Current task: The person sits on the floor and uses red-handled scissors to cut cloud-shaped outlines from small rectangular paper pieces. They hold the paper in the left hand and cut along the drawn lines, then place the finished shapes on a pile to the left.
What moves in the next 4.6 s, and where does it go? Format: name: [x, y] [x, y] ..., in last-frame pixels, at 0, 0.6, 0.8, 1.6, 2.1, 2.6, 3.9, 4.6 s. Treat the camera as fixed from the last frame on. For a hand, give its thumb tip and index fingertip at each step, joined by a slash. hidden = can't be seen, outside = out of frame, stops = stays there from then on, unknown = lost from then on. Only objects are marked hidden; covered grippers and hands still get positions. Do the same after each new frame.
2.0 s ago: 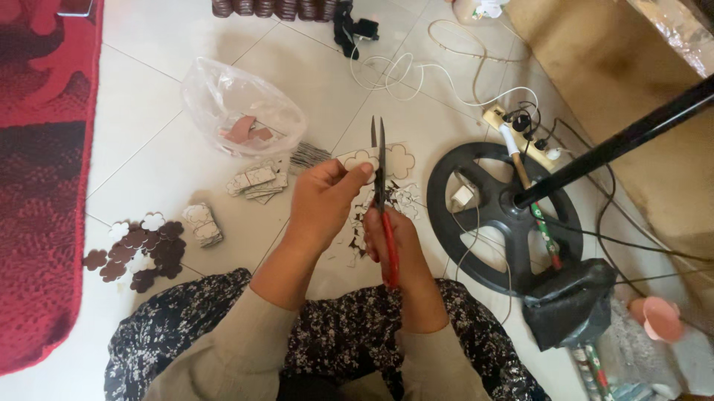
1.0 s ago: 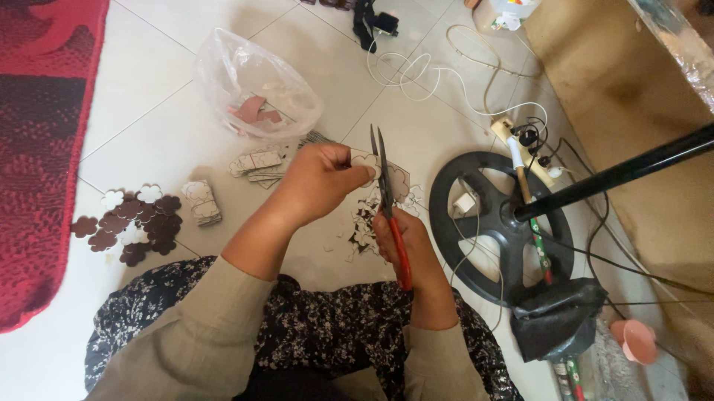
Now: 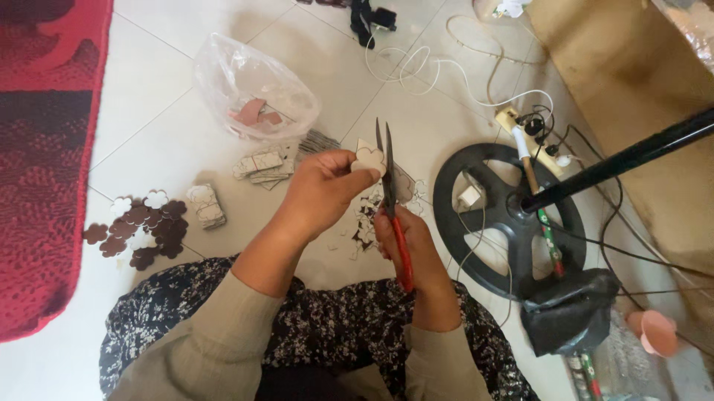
red-handled scissors: [390, 205] [421, 207] [418, 207] [406, 203] [399, 202] [396, 205] stops
white flower-shaped paper cutout: [369, 162] [401, 164] [397, 165] [388, 160] [381, 154] [378, 156] [378, 152] [380, 159]
left hand: [373, 173]/[376, 174] [368, 293]/[353, 298] [348, 322]/[336, 309] [374, 234]/[384, 226] [383, 172]/[386, 179] [381, 169]/[385, 172] [378, 164]/[380, 166] [383, 171]/[376, 179]
right hand: [379, 215]/[375, 226] [414, 217]/[403, 228] [409, 216]/[398, 230] [394, 209]/[390, 224] [389, 214]/[376, 224] [384, 213]/[375, 220] [387, 220]/[381, 230] [386, 234]/[387, 244]

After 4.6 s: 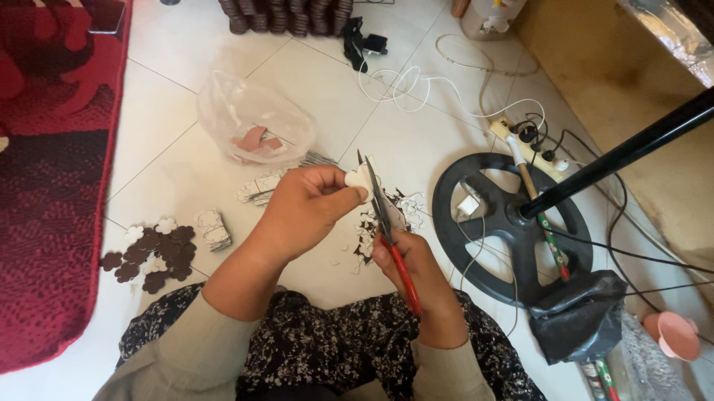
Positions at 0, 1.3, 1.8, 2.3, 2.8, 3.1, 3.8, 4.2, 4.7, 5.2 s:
red-handled scissors: [384, 225] [380, 215] [377, 202] [378, 198] [377, 192] [376, 194] [381, 197] [377, 194] [373, 197] [372, 201]
white flower-shaped paper cutout: [359, 182] [357, 178] [354, 167] [359, 166] [360, 165] [359, 165] [356, 165] [355, 160] [351, 163] [343, 166]
left hand: [362, 192]/[358, 199] [361, 179]/[358, 186] [356, 167]/[356, 174] [360, 168]/[357, 173] [361, 164]/[354, 173] [359, 167]/[353, 173] [356, 168]/[357, 169] [353, 165]/[354, 164] [350, 165]/[348, 165] [341, 168]/[341, 170]
right hand: [372, 249]/[376, 258] [370, 228]/[366, 239] [369, 212]/[368, 231] [368, 207]/[363, 218] [367, 201]/[362, 216] [366, 201]/[362, 216] [369, 211]/[374, 225] [367, 204]/[371, 223] [364, 208]/[367, 224] [361, 213]/[372, 232]

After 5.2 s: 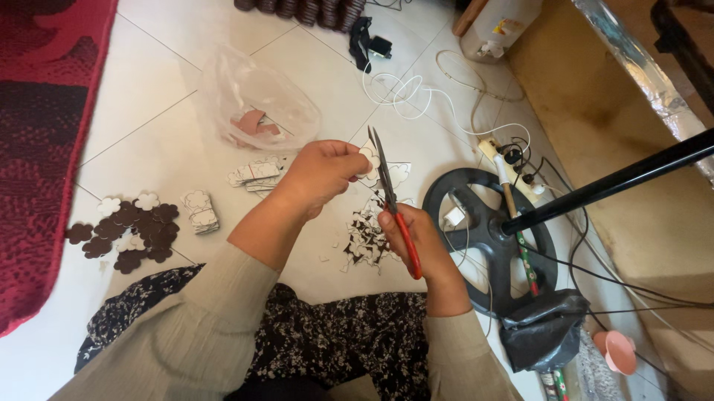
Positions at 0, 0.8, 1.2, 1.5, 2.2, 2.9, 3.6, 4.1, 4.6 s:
red-handled scissors: [390, 200] [392, 197] [391, 196] [392, 197] [395, 204] [397, 213] [396, 221] [393, 221] [401, 218]
white flower-shaped paper cutout: [368, 162] [375, 149] [378, 150] [378, 150] [380, 163] [379, 172] [374, 184] [374, 188] [385, 184]
left hand: [366, 163]/[364, 165] [380, 154]/[380, 164] [382, 158]/[381, 164] [382, 157]/[381, 166] [384, 172]/[379, 179] [381, 180]/[377, 184] [377, 192]/[370, 196] [378, 197]/[370, 197] [384, 187]/[377, 180]
right hand: [381, 212]/[385, 232] [380, 204]/[377, 223] [379, 204]/[372, 215] [380, 205]/[374, 215] [385, 213]/[378, 225] [390, 228]/[388, 240] [389, 240]/[396, 249] [387, 241]/[392, 250] [400, 231]/[396, 245]

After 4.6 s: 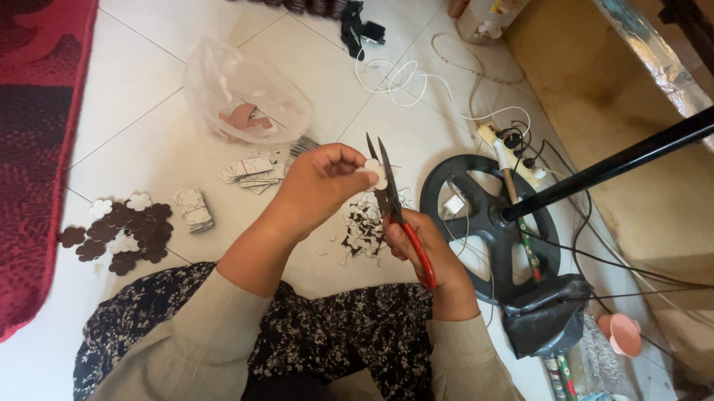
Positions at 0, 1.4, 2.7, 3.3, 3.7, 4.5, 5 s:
red-handled scissors: [394, 211] [399, 205] [399, 221] [399, 218] [399, 217] [392, 218] [371, 216]
white flower-shaped paper cutout: [375, 175] [389, 174] [376, 181] [381, 173] [380, 173] [368, 173] [142, 173]
left hand: [374, 179]/[367, 171] [389, 177]/[383, 173] [378, 177]/[377, 179] [384, 180]/[386, 183] [385, 179]/[386, 184] [370, 180]/[370, 184] [142, 175]/[145, 160]
right hand: [392, 225]/[389, 238] [386, 213]/[377, 223] [385, 235]/[389, 247] [389, 226]/[382, 241] [387, 225]/[381, 241] [385, 229]/[382, 248] [368, 221]/[366, 242]

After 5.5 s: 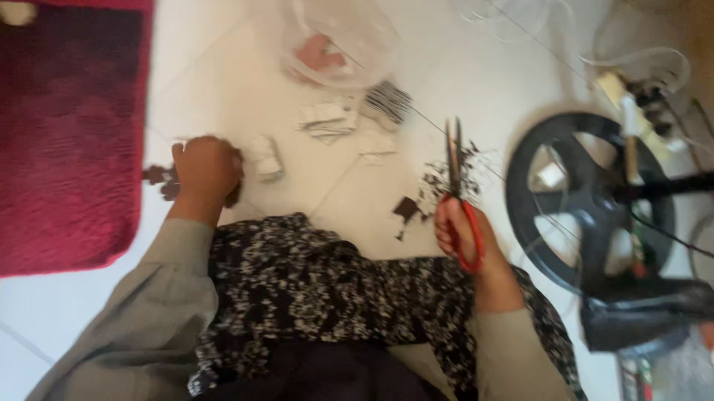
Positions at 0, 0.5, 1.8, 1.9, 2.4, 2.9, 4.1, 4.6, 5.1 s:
red-handled scissors: [456, 195] [505, 200] [504, 234] [504, 233] [509, 229] [507, 228] [510, 243] [504, 246] [516, 267]
brown-backed paper piece with flower outline: [406, 208] [407, 208] [448, 172] [453, 172] [466, 169] [471, 171] [469, 175] [463, 176] [463, 200]
left hand: [234, 152]/[227, 160] [416, 216]/[404, 201] [496, 186]/[483, 192] [502, 190]/[488, 193] [512, 190]/[505, 186] [514, 190]/[504, 188] [506, 206]/[494, 182] [491, 209]/[472, 177] [493, 227]/[490, 213]
right hand: [455, 200]/[445, 223] [504, 204]/[488, 226] [486, 251]/[474, 253] [490, 250]/[475, 251] [498, 242]/[477, 243] [497, 239]/[476, 240] [498, 261]/[489, 267] [493, 265]/[484, 269] [526, 302]/[502, 298]

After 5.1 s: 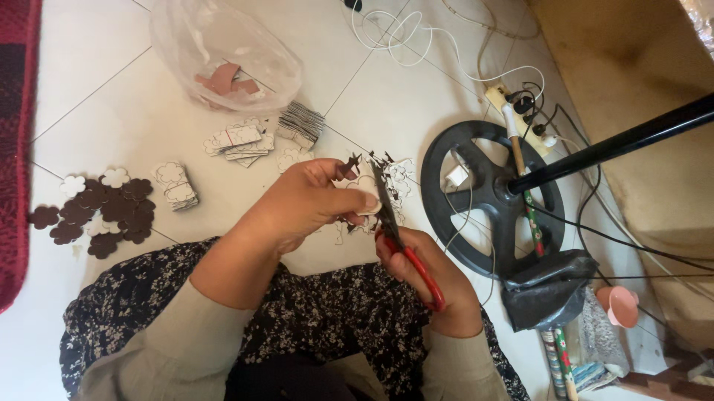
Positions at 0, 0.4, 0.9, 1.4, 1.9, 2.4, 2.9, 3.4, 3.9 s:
red-handled scissors: [392, 232] [386, 229] [391, 223] [394, 219] [395, 211] [395, 218] stops
brown-backed paper piece with flower outline: [363, 189] [356, 189] [366, 183] [375, 189] [379, 185] [374, 189] [368, 189] [363, 174] [368, 168]
left hand: [368, 199]/[367, 187] [367, 202]/[350, 182] [366, 188]/[367, 182] [377, 192]/[374, 187] [385, 186]/[383, 179] [377, 191]/[373, 193] [367, 188]/[365, 193] [371, 193]/[374, 185] [376, 182]/[383, 177]
right hand: [396, 258]/[390, 266] [383, 254]/[386, 262] [387, 246]/[385, 255] [388, 236]/[360, 220] [381, 224]/[372, 233] [378, 234]/[377, 243] [376, 238]/[379, 247] [374, 234]/[374, 245] [379, 230]/[372, 238]

